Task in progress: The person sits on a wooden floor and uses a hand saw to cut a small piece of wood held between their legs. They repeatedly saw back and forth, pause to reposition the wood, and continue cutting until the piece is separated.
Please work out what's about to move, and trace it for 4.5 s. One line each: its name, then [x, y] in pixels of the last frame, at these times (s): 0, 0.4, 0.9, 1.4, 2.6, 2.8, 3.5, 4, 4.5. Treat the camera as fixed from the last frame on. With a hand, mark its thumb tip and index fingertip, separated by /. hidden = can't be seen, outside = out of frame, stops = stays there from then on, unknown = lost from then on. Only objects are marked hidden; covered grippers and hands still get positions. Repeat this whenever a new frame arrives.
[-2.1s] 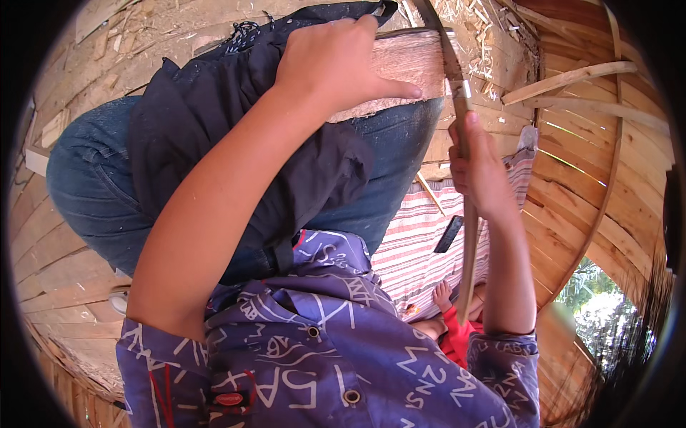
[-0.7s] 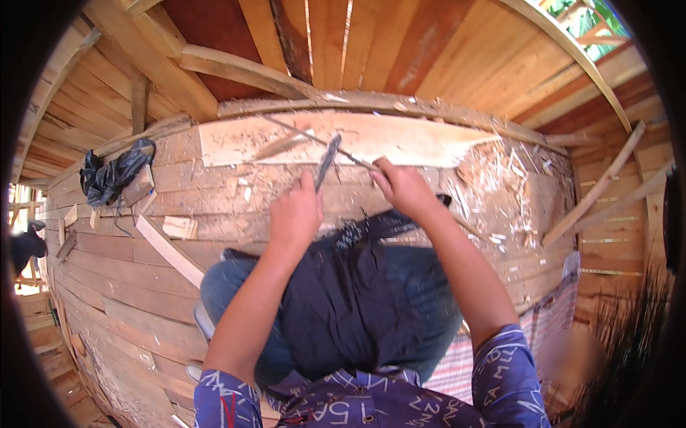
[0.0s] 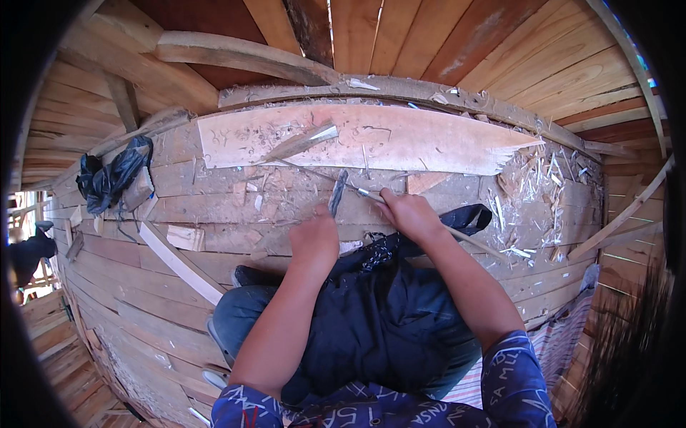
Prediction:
hand saw with wooden handle: [362, 192] [362, 192] [355, 195] [354, 199] [373, 195] [396, 209] [519, 276] [518, 309] [477, 339]
small wood block with bark edge: [336, 197] [336, 201] [328, 205] [324, 208] [338, 200] [353, 225] [406, 305] [416, 340] hidden
left hand: [324, 230]/[319, 218] [333, 245]/[314, 230] [332, 246]/[308, 231] [329, 246]/[304, 235] [340, 227]/[319, 214] [357, 243]/[344, 226] [402, 324]/[399, 301] [411, 352]/[414, 332] unknown
right hand: [378, 205]/[387, 199] [380, 206]/[388, 199] [375, 210]/[382, 202] [373, 213]/[380, 205] [391, 217]/[404, 212] [421, 233]/[434, 228] [519, 315]/[520, 303] [505, 351]/[489, 344] [481, 372]/[470, 358]

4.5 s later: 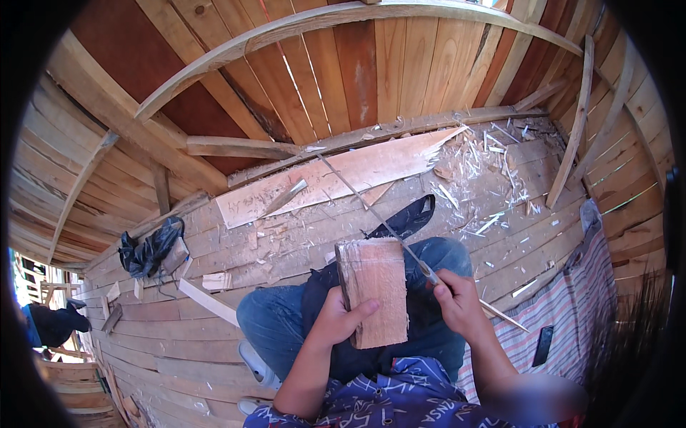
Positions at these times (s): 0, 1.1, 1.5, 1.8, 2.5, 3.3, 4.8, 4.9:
hand saw with wooden handle: [418, 261] [470, 291] [473, 300] [471, 295] [473, 281] [486, 304] [486, 297] [490, 300]
right hand: [432, 285]/[432, 288] [480, 308]/[475, 326] [482, 313]/[476, 333] [476, 311]/[474, 326] [480, 293]/[480, 311] [490, 324]/[491, 343] [493, 317]/[489, 335] [494, 321]/[490, 340]

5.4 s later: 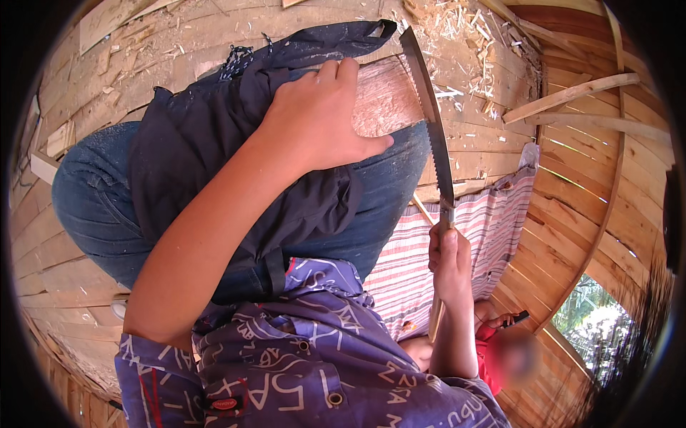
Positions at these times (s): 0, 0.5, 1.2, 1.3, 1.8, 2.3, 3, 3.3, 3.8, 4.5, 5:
hand saw with wooden handle: [446, 193] [454, 220] [462, 159] [444, 115] [440, 150] [450, 198] [464, 195] [476, 192] [488, 172] [447, 114] [439, 148]
small wood block with bark edge: [375, 98] [377, 108] [390, 96] [387, 95] [391, 120] [381, 102] [381, 97] [381, 91] [374, 85] [382, 92] [383, 119]
left hand: [375, 136]/[345, 66] [375, 141]/[351, 69] [378, 133]/[371, 56] [382, 136]/[366, 61] [377, 153]/[362, 83] [381, 135]/[351, 71] [383, 137]/[349, 74] [387, 112]/[349, 76] [371, 99]/[346, 62] [387, 127]/[350, 64] [369, 154]/[356, 71]
right hand: [452, 228]/[432, 247] [460, 257]/[441, 279] [468, 172]/[450, 214] [449, 136]/[435, 178] [444, 175]/[421, 201] [454, 232]/[428, 257] [471, 232]/[447, 255] [485, 222]/[465, 258] [503, 194]/[487, 241] [452, 129]/[449, 172] [444, 170]/[426, 204]

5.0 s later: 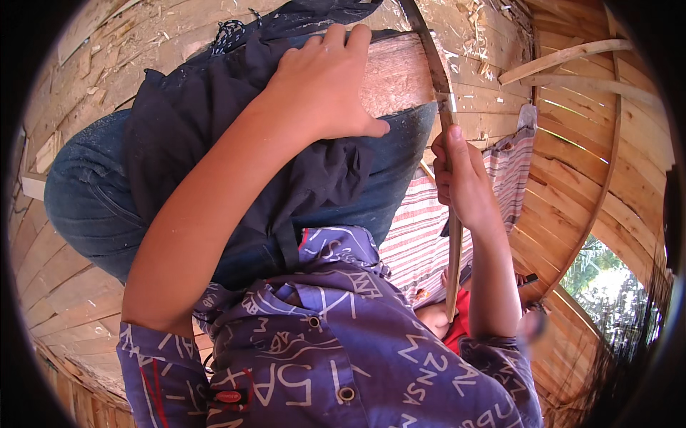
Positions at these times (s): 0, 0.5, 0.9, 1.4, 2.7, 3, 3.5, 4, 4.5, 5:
hand saw with wooden handle: [446, 103] [447, 116] [450, 150] [443, 140] [457, 146] [454, 133] [451, 144] [448, 148] [450, 139] [452, 116]
small wood block with bark edge: [386, 77] [374, 70] [366, 65] [364, 66] [373, 72] [373, 75] [371, 84] [372, 82] [371, 79] [371, 65]
left hand: [374, 114]/[354, 32] [368, 102]/[341, 38] [361, 101]/[334, 27] [359, 100]/[334, 28] [381, 106]/[343, 23] [369, 98]/[330, 35] [372, 112]/[332, 43] [376, 113]/[334, 41] [372, 108]/[340, 37] [370, 93]/[353, 48]
right hand: [454, 124]/[438, 160] [451, 139]/[436, 166] [459, 185]/[434, 203] [452, 170]/[429, 191] [463, 170]/[450, 205] [461, 158]/[441, 191] [457, 178]/[433, 203] [451, 182]/[429, 197] [456, 176]/[434, 195] [456, 161]/[425, 172]

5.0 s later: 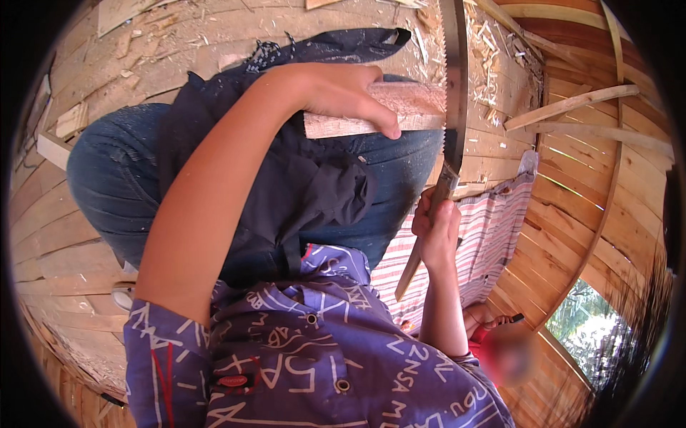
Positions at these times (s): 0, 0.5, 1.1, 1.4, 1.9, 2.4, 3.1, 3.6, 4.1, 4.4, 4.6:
hand saw with wooden handle: [452, 158] [473, 182] [445, 182] [443, 191] [445, 210] [456, 197] [447, 147] [471, 201] [455, 188] [454, 199] [462, 194]
small wood block with bark edge: [388, 105] [385, 96] [379, 99] [376, 102] [389, 111] [396, 104] [396, 124] [388, 102] [382, 101] [383, 105] [389, 105]
left hand: [384, 132]/[374, 86] [382, 129]/[363, 67] [377, 131]/[355, 63] [375, 132]/[354, 63] [374, 144]/[377, 78] [372, 137]/[382, 62] [376, 151]/[379, 86] [373, 131]/[360, 69] [371, 128]/[360, 68] [380, 133]/[357, 72] [382, 131]/[362, 77]
right hand: [450, 199]/[422, 207] [475, 216]/[440, 231] [449, 217]/[424, 233] [446, 221]/[423, 243] [445, 237]/[429, 254] [457, 223]/[446, 252] [449, 170]/[431, 201] [467, 225]/[441, 241] [459, 216]/[436, 236] [458, 226]/[436, 251] [466, 214]/[452, 251]

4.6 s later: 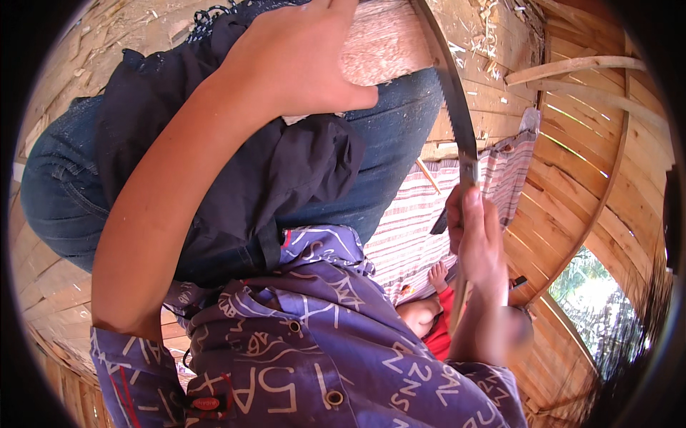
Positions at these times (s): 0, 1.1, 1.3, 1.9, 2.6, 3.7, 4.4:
hand saw with wooden handle: [467, 155] [470, 148] [465, 147] [467, 139] [453, 57] [449, 85] [471, 100]
small wood block with bark edge: [370, 47] [361, 41] [360, 38] [356, 35] [364, 34] [360, 44] [361, 50]
left hand: [362, 80]/[331, 17] [357, 74]/[327, 7] [357, 74]/[326, 5] [361, 62]/outside [364, 65]/[320, 9] [349, 77]/[347, 22] [370, 76]/[346, 41]
right hand: [473, 181]/[456, 225] [479, 182]/[448, 207] [475, 182]/[445, 206] [473, 167]/[453, 209] [461, 70]/[459, 122] [463, 115]/[414, 147] [479, 139]/[434, 164]

